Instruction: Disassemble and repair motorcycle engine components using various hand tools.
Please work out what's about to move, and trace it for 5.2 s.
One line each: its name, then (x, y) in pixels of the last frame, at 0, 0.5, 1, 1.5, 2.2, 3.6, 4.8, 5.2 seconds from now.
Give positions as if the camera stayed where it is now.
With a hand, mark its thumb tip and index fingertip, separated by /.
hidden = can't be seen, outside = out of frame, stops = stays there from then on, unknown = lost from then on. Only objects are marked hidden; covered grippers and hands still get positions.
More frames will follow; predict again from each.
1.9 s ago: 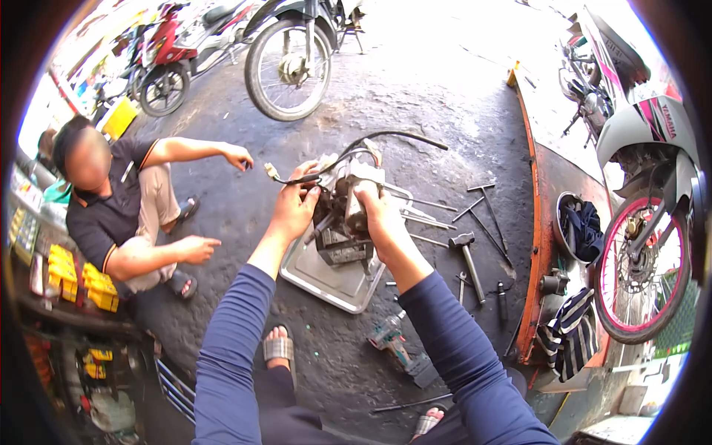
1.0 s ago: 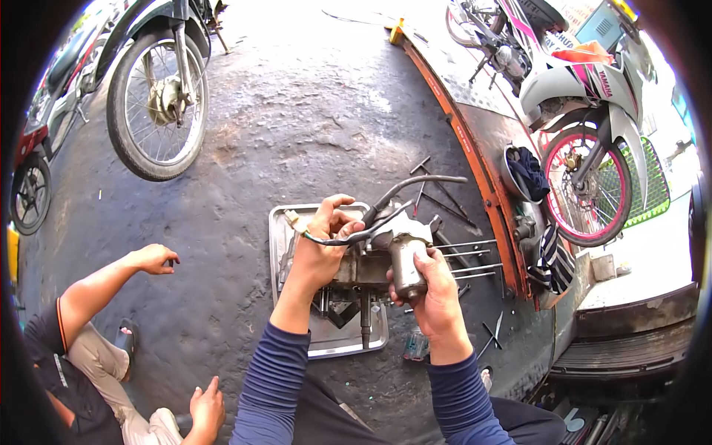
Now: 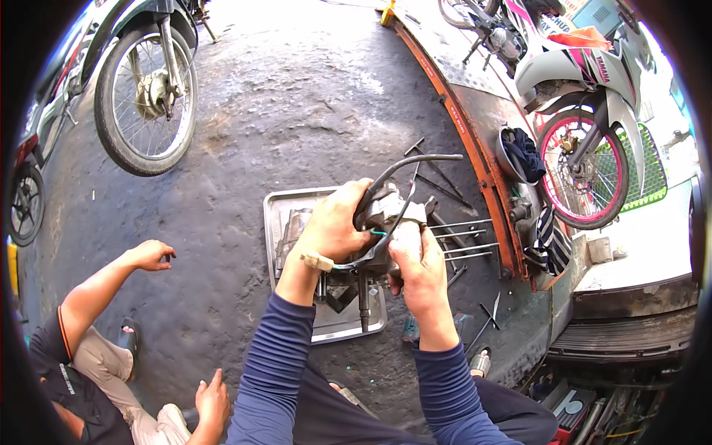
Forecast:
silver starter motor: (405, 234) (405, 236) (403, 233) (402, 233) (390, 234) (386, 227) (403, 241) (403, 241)
black cable with white connector: (362, 261) (360, 254) (355, 252) (343, 250) (346, 237) (338, 245) (353, 252) (368, 247)
left hand: (371, 227)/(370, 183) (373, 225)/(372, 184) (374, 225)/(370, 183) (370, 235)/(368, 183) (348, 241)/(349, 185) (358, 227)/(353, 214) (351, 234)/(335, 195) (344, 370)/(333, 359)
right hand: (392, 243)/(397, 232) (392, 244)/(397, 230) (387, 246)/(401, 223) (403, 245)/(403, 227) (422, 245)/(425, 199) (384, 259)/(375, 255) (412, 286)/(418, 281) (407, 279)/(406, 274)

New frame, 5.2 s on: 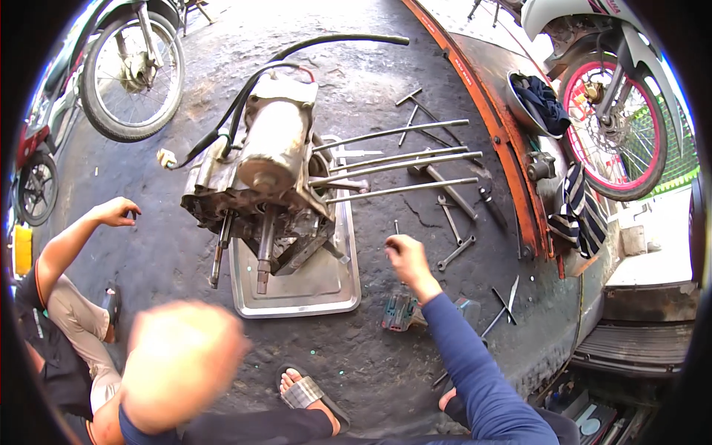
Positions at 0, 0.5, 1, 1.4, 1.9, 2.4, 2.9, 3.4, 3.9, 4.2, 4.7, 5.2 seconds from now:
silver starter motor: (275, 136) (275, 136) (275, 136) (275, 136) (275, 136) (275, 136) (281, 144) (286, 135) (285, 135) (291, 128) (281, 130) (277, 138)
small steel bolt: (389, 248) (316, 186) (309, 172) (299, 171) hidden hidden hidden hidden hidden hidden hidden hidden
small steel bolt: (396, 227) hidden hidden hidden (241, 126) (245, 112) hidden hidden hidden hidden hidden hidden
left hand: (240, 343)/(224, 325) (402, 231)/(397, 223) (406, 243)/(404, 232) (311, 348)/(318, 336) (234, 137)/(235, 124) (231, 126)/(233, 102) (311, 161)/(256, 100) (308, 155)/(257, 98) (310, 154)/(258, 98) (315, 155)/(256, 98) (301, 157)/(251, 103) (279, 173)/(254, 108)
right hand: (392, 248)/(391, 242) (330, 188)/(333, 175) (314, 175)/(320, 166) (305, 171)/(317, 154) (304, 147)/(317, 108) (311, 128)/(321, 109) (283, 122)/(287, 104) (298, 110)/(292, 99) (286, 125)/(304, 117) (334, 146)/(347, 132) (288, 126)/(304, 134) (319, 189)/(328, 195)

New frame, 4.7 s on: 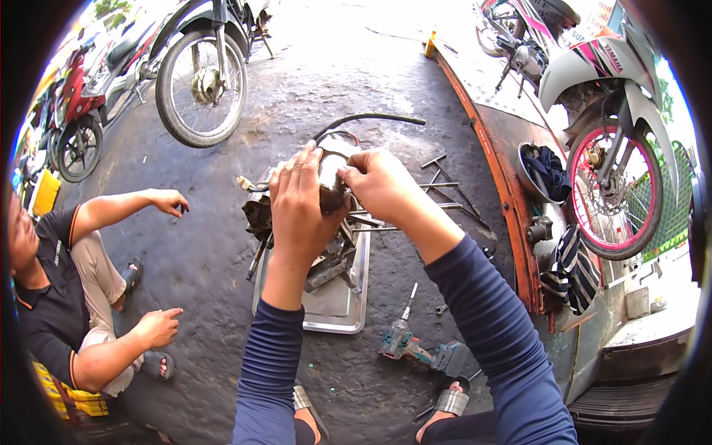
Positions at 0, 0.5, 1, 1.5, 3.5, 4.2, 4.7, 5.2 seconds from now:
teal cordless impact wrench: (412, 347) (412, 347) (412, 347) (412, 347) (383, 362) (295, 318) (302, 297) (282, 286)
small metal bracket: hidden (360, 200) (316, 234) (206, 368) hidden hidden hidden hidden
left hand: (341, 194)/(316, 149) (324, 202)/(318, 153) (304, 211)/(325, 163) (274, 191)/(331, 153) (371, 317)/(385, 307) (312, 181)/(349, 142) (317, 189)/(342, 149) (322, 181)/(340, 144)
right hand: (337, 171)/(346, 178) (350, 218)/(355, 224) (316, 254)/(324, 254) (227, 383)/(231, 377) (376, 373)/(385, 339) (303, 328)/(318, 304) (294, 313)/(307, 290) (291, 298)/(310, 275)

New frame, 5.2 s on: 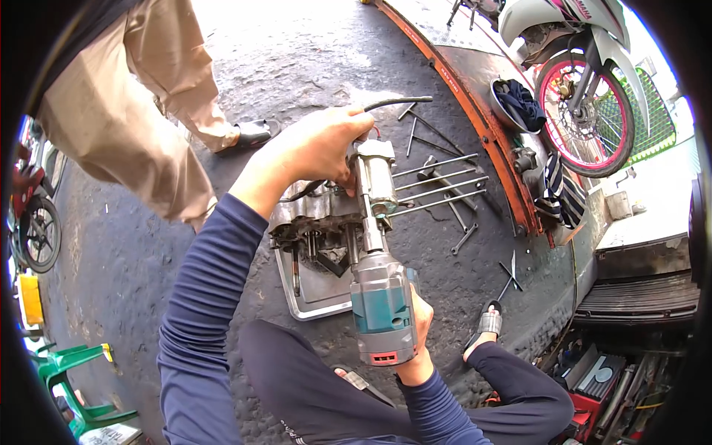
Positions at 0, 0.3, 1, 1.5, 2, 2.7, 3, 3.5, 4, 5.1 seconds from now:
silver starter motor: (377, 178) (377, 178) (377, 178) (363, 180) (363, 181) (369, 180) (375, 179) stops
black cable with white connector: (306, 190) (306, 190) (306, 190) (306, 190) (306, 190) (306, 190) (306, 190) (306, 190) (321, 180) (327, 186)
teal cordless impact wrench: (383, 308) (381, 307) (397, 343) (385, 319) (381, 317) (379, 311) (389, 315) (388, 346) (366, 323) (349, 318)
left hand: (348, 181)/(357, 138) (349, 182)/(358, 138) (372, 240)/(400, 205) (347, 220)/(372, 134) (349, 217)/(370, 134) (353, 218)/(379, 140) (375, 225)/(386, 211) (329, 250)/(328, 232) (324, 187)/(324, 166) (330, 192)/(322, 180)
right hand: (366, 305)/(377, 278) (366, 304)/(377, 276) (377, 328)/(396, 304) (373, 312)/(386, 288) (363, 320)/(383, 292) (370, 308)/(384, 283) (380, 305)/(392, 284) (379, 327)/(385, 316) (358, 316)/(366, 297) (358, 312)/(368, 285)

